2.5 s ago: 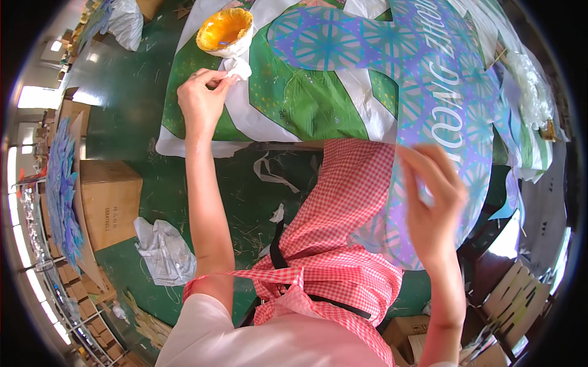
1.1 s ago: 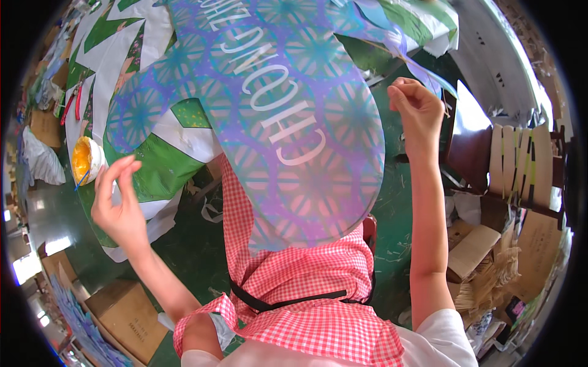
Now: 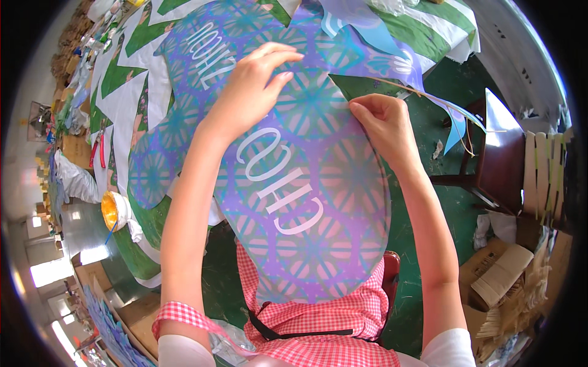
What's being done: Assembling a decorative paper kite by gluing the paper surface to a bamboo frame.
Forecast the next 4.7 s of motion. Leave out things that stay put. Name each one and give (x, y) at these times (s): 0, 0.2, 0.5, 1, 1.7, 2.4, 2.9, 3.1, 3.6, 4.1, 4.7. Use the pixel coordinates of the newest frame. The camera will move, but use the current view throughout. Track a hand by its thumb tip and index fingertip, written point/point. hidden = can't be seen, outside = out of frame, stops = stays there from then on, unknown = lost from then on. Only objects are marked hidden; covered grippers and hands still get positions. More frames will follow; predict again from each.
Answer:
purple and teal paper kite with bamboo frame: (253, 106) (251, 97) (243, 101) (203, 82) (175, 33) hidden (219, 7) (243, 55) (268, 94) (255, 108) (247, 114)
left hand: (285, 74)/(296, 60) (218, 139)/(221, 120) (206, 224)/(204, 208) (223, 235)/(229, 220) (163, 241)/(173, 225) (64, 248)/(56, 222) (105, 158)/(124, 163) (133, 137)/(141, 155) (180, 103)/(174, 119) (180, 113)/(174, 115) (296, 258)/(297, 246)
right hand: (354, 106)/(352, 103) (351, 104)/(349, 106) (362, 94)/(357, 96) (377, 58)/(369, 59) (392, 24)/(382, 25) (175, 6)/(182, 7) (364, 251)/(362, 234) (338, 231)/(338, 220) (302, 197)/(303, 193) (293, 190)/(292, 186) (316, 224)/(315, 212)

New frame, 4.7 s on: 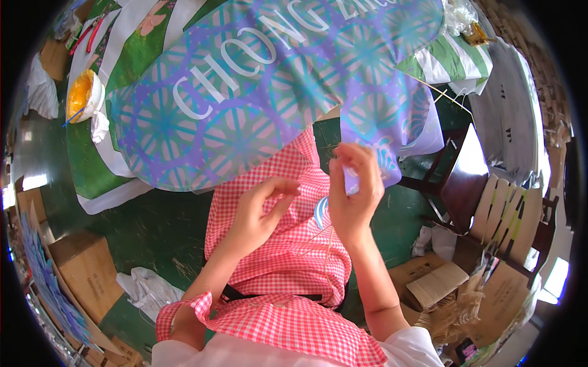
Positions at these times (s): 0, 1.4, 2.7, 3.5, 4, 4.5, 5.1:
purple and teal paper kite with bamboo frame: (312, 32) (311, 43) (283, 68) (283, 68) (283, 68) (283, 68) (294, 61)
left hand: (292, 197)/(296, 185) (324, 122)/(329, 118) (302, 211)/(308, 202) (306, 202)/(308, 191) (301, 200)/(304, 184) (301, 197)/(303, 176) (269, 179)/(280, 162)
right hand: (332, 161)/(340, 147) (354, 154)/(360, 143) (292, 213)/(288, 196) (271, 245)/(274, 213) (263, 247)/(274, 209) (268, 251)/(280, 216) (310, 130)/(312, 118)

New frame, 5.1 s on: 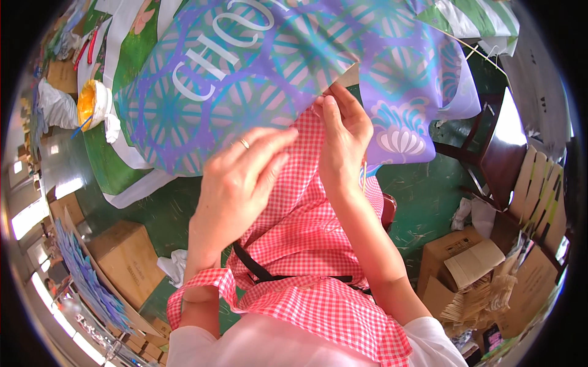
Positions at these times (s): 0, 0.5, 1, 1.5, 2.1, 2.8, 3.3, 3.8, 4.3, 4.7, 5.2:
purple and teal paper kite with bamboo frame: (299, 23) (302, 12) (300, 16) (303, 17) (307, 17) (310, 17) (302, 15) (302, 15) outside stops
left hand: (282, 155)/(292, 134) (311, 113)/(329, 62) unknown
right hand: (328, 95)/(330, 82) (333, 88)/(330, 78) (333, 90)/(329, 77) (332, 90)/(329, 77) (331, 97)/(325, 81) (333, 100)/(328, 82) (330, 102)/(325, 82) (331, 103)/(324, 85) (322, 135)/(316, 119) (316, 165)/(309, 152) (297, 179)/(290, 169)

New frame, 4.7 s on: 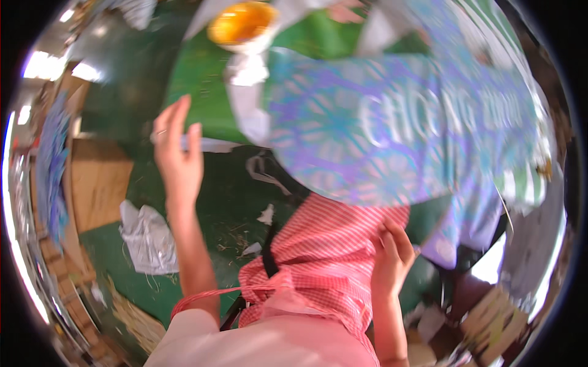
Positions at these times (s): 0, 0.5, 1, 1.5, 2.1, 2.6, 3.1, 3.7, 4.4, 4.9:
purple and teal paper kite with bamboo frame: (464, 124) (464, 124) (464, 124) (464, 124) (439, 110) (486, 125) (560, 210) hidden hidden hidden
clear plastic bag of white scraps: (540, 128) (540, 128) (540, 128) (540, 128) (540, 128) (540, 128) (540, 128) (540, 128) (540, 113) (539, 110)
left hand: (191, 125)/(184, 100) (237, 90)/(242, 67) (229, 93)/(232, 76) (427, 202)/(452, 191) (289, 191)/(299, 184) (294, 181)/(300, 174) (364, 186)/(371, 174) (503, 160)/(512, 140) (521, 105)/(522, 89) (525, 109)/(529, 105)
right hand: (387, 232)/(386, 220) (373, 236)/(371, 226) (383, 229)/(381, 216) (416, 235)/(420, 221) (494, 166)/(493, 176) (525, 197)/(525, 208) (536, 273)/(530, 288) outside outside outside

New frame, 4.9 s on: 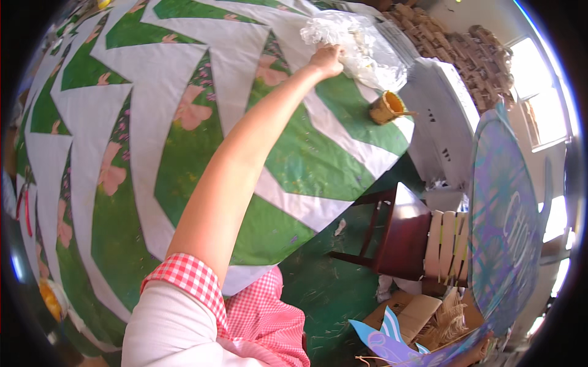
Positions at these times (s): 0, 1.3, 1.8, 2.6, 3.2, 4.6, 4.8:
purple and teal paper kite with bamboo frame: (510, 239) (188, 239) (191, 265) (200, 264) (209, 191) (199, 194) (203, 189)
clear plastic bag of white scraps: (354, 46) (368, 264) stops
left hand: (336, 61)/(340, 51) outside outside/(215, 364) outside (133, 274)/(142, 258) (244, 283)/(260, 263) (245, 277)/(249, 244)
right hand: (494, 322)/(491, 321) (288, 243)/(305, 249) (329, 302)/(335, 292) (336, 319)/(328, 310) (293, 182)/(285, 190) (325, 268)/(325, 261) (320, 279)/(320, 272)

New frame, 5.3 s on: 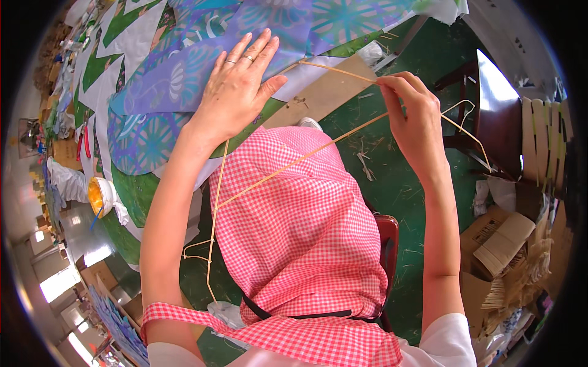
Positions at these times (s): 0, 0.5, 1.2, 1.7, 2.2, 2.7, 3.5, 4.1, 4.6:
purple and teal paper kite with bamboo frame: (241, 28) (234, 32) (238, 45) (246, 38) (240, 41) (235, 40) (244, 40) (232, 44) (237, 38)
left hand: (285, 80)/(274, 39) (279, 81)/(268, 39) (237, 142)/(231, 136) (236, 144)/(233, 135) (379, 132)/(374, 115) (384, 119)/(379, 116) (190, 64)/(177, 45) (177, 114)/(166, 76) (300, 147)/(329, 106)
right hand: (389, 87)/(385, 80) (382, 88)/(380, 81) (359, 76)/(355, 70) (365, 79)/(354, 64) (420, 108)/(424, 106) (419, 109)/(416, 101) outside (433, 59)/(422, 44) (406, 185)/(404, 170)

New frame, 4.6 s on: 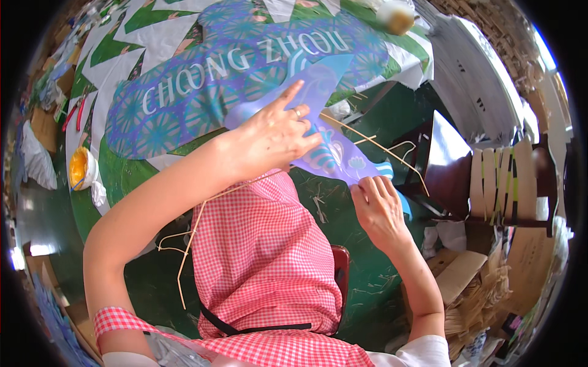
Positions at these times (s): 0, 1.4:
left hand: (282, 164)/(310, 137) (178, 279)/(175, 258)
right hand: (360, 201)/(359, 188) (427, 187)/(427, 177)

